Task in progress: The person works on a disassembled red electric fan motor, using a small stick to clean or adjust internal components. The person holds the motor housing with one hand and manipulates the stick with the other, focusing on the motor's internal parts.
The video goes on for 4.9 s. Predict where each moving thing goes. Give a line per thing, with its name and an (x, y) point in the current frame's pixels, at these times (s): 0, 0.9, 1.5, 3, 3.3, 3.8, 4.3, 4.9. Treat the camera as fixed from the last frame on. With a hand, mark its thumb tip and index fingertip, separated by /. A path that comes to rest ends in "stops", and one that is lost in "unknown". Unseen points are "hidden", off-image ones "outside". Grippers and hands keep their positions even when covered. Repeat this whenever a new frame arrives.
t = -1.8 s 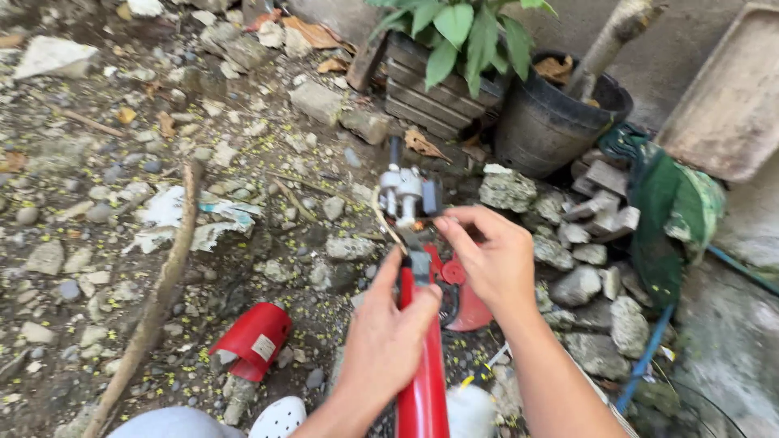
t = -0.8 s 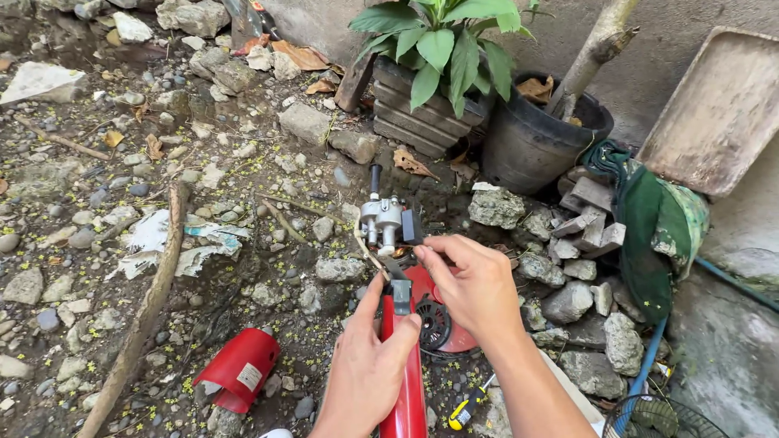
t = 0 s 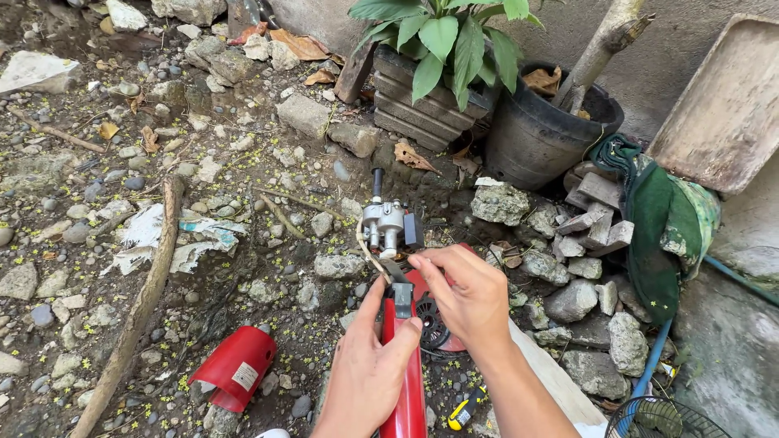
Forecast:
small thin stick: (403, 255) (418, 253) (425, 253) (420, 253) (416, 256) (427, 253) (425, 253) (445, 234)
left hand: (419, 319)/(379, 275) (420, 310)/(374, 276) (419, 308)/(375, 269) (418, 309)/(376, 274) (421, 306)/(376, 276) (421, 304)/(377, 275) (413, 296)/(397, 280) (419, 307)/(404, 286)
right hand: (419, 263)/(420, 258) (433, 257)/(434, 251) (440, 261)/(441, 256) (426, 261)/(431, 252) (423, 263)/(428, 259) (439, 257)/(442, 249) (438, 260)/(441, 250) (469, 229)/(467, 225)

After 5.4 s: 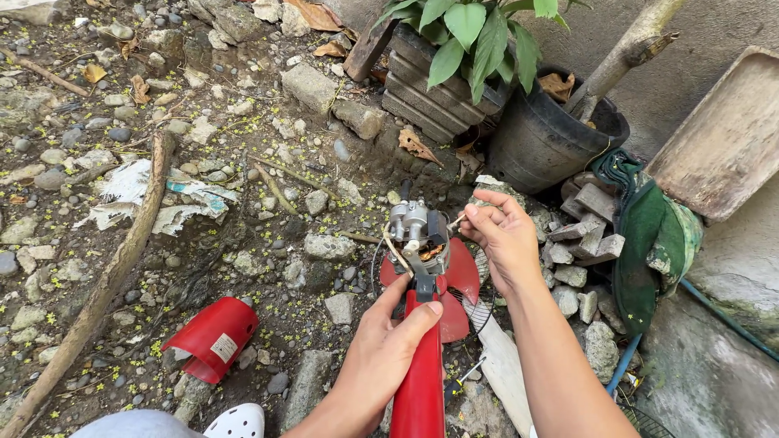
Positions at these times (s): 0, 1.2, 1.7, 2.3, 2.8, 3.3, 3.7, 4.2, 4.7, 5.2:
small thin stick: (459, 220) (468, 230) (454, 207) (449, 200) (447, 248) (431, 258) (427, 259) (429, 263) (439, 259) (448, 262)
left hand: (436, 305)/(424, 279) (434, 294)/(418, 273) (439, 303)/(420, 273) (441, 305)/(428, 273) (423, 294)/(392, 275) (429, 299)/(393, 268) (438, 305)/(390, 275) (443, 315)/(392, 275) stops
right hand: (472, 209)/(475, 194) (484, 221)/(495, 197) (462, 194)/(461, 179) (451, 191)/(447, 176) (462, 252)/(471, 239) (437, 272)/(441, 260) (437, 279)/(441, 269) (437, 277)/(437, 264) (447, 268)/(452, 257) (461, 269)/(468, 258)

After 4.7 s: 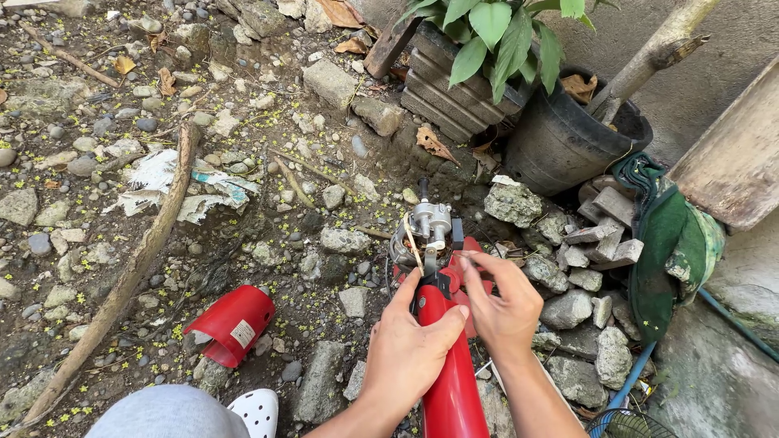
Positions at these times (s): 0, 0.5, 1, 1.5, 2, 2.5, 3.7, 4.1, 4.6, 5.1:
red fan stand with exposed motor: (441, 307) (440, 306) (437, 306) (439, 305) (442, 306) (484, 304) (482, 288) (479, 295) (478, 309) (474, 312)
small thin stick: (459, 254) (468, 258) (476, 270) (458, 286) (476, 280) (512, 281) (511, 259) (515, 275) (517, 291) (505, 306)
left hand: (465, 309)/(412, 268) (466, 309)/(414, 270) (462, 309)/(410, 260) (450, 303)/(447, 288) (441, 294)/(455, 298) (501, 296)/(502, 296) (491, 279)/(500, 287) (489, 289)/(495, 295) (491, 311)/(496, 316) (488, 313)/(493, 316)
right hand: (466, 263)/(472, 253) (480, 264)/(489, 255) (503, 265)/(509, 255) (479, 282)/(483, 269) (500, 272)/(504, 263) (532, 272)/(532, 260) (538, 248)/(539, 234) (547, 265)/(547, 251) (543, 281)/(543, 267) (524, 306)/(514, 289)

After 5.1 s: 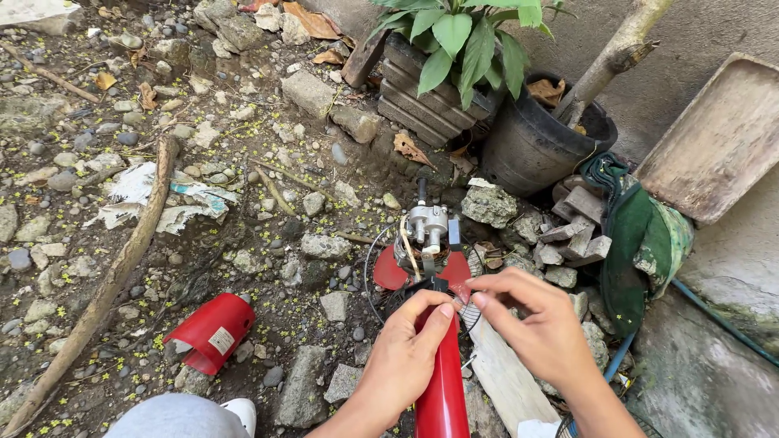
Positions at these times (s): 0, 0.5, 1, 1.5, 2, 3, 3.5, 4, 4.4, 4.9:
red fan stand with exposed motor: (435, 309) (421, 306) (405, 302) (402, 301) (397, 298) (409, 298) (402, 301) stops
small thin stick: (464, 302) (469, 300) (463, 321) (455, 278) (422, 252) (428, 257) (429, 248) (432, 246) (429, 249) (425, 255)
left hand: (447, 309)/(454, 312) (433, 310)/(441, 304) (414, 305)/(403, 258) (417, 299)/(380, 262) (420, 311)/(377, 284) (423, 311)/(391, 286) (416, 305)/(387, 283) stops
right hand: (481, 301)/(472, 285) (480, 307)/(474, 301) (464, 332)/(460, 317) (483, 274)/(483, 262) (448, 260)/(445, 252) (453, 264)/(448, 263) (449, 258)/(448, 256) (452, 259)/(453, 256) (443, 263)/(448, 257) (437, 271)/(442, 263)

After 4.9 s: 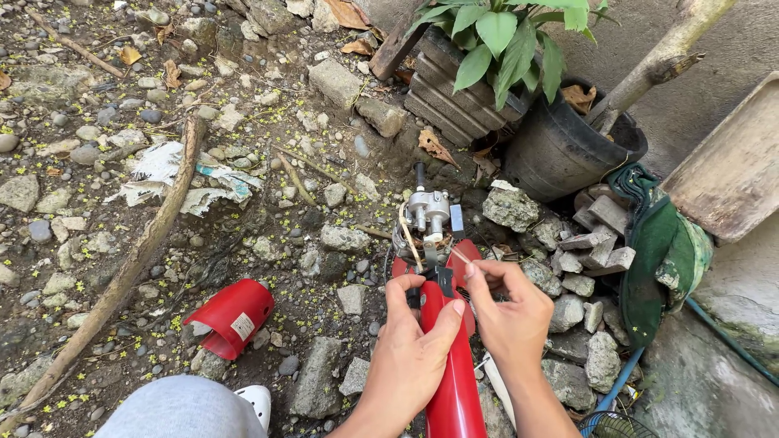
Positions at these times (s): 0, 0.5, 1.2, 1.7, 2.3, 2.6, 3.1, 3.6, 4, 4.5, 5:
left hand: (459, 302)/(419, 280) (461, 305)/(422, 282) (462, 307)/(423, 281) (463, 308)/(424, 284) (466, 309)/(423, 283) (464, 309)/(423, 283) (465, 311)/(424, 285) stops

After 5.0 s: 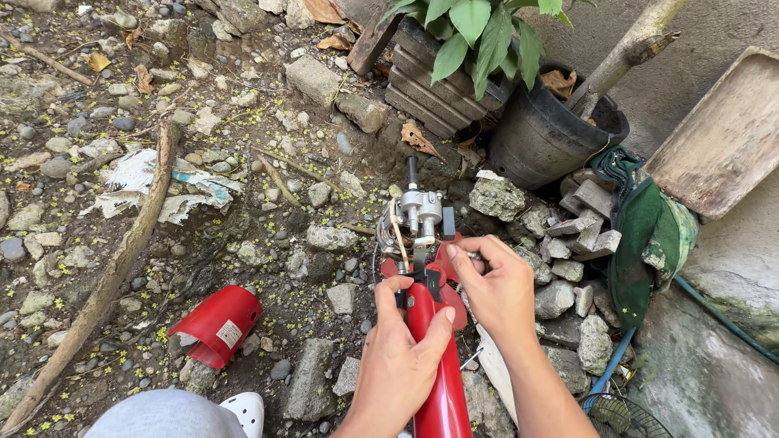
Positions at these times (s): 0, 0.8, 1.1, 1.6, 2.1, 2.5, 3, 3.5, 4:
red fan stand with exposed motor: (427, 297) (431, 306) (428, 305) (407, 287) (417, 282) (422, 287) (427, 286) (426, 282) (416, 279)
small thin stick: (447, 243) (445, 245) (454, 247) (454, 261) (425, 278) (434, 278) (439, 276) (450, 274) (464, 271)
left hand: (451, 310)/(410, 281) (452, 318)/(409, 283) (451, 313)/(405, 284) (444, 300)/(373, 267) (457, 294)/(351, 258) (464, 313)/(364, 261) (433, 313)/(377, 262) (448, 291)/(409, 268) (443, 283)/(384, 262)
right hand: (453, 250)/(456, 250) (445, 250)/(454, 253) (458, 251)/(464, 250) (476, 266)/(473, 271) (454, 281)/(447, 294) (461, 291)/(449, 304) (466, 290)/(451, 301) (477, 286)/(467, 291) (481, 287)/(483, 279)

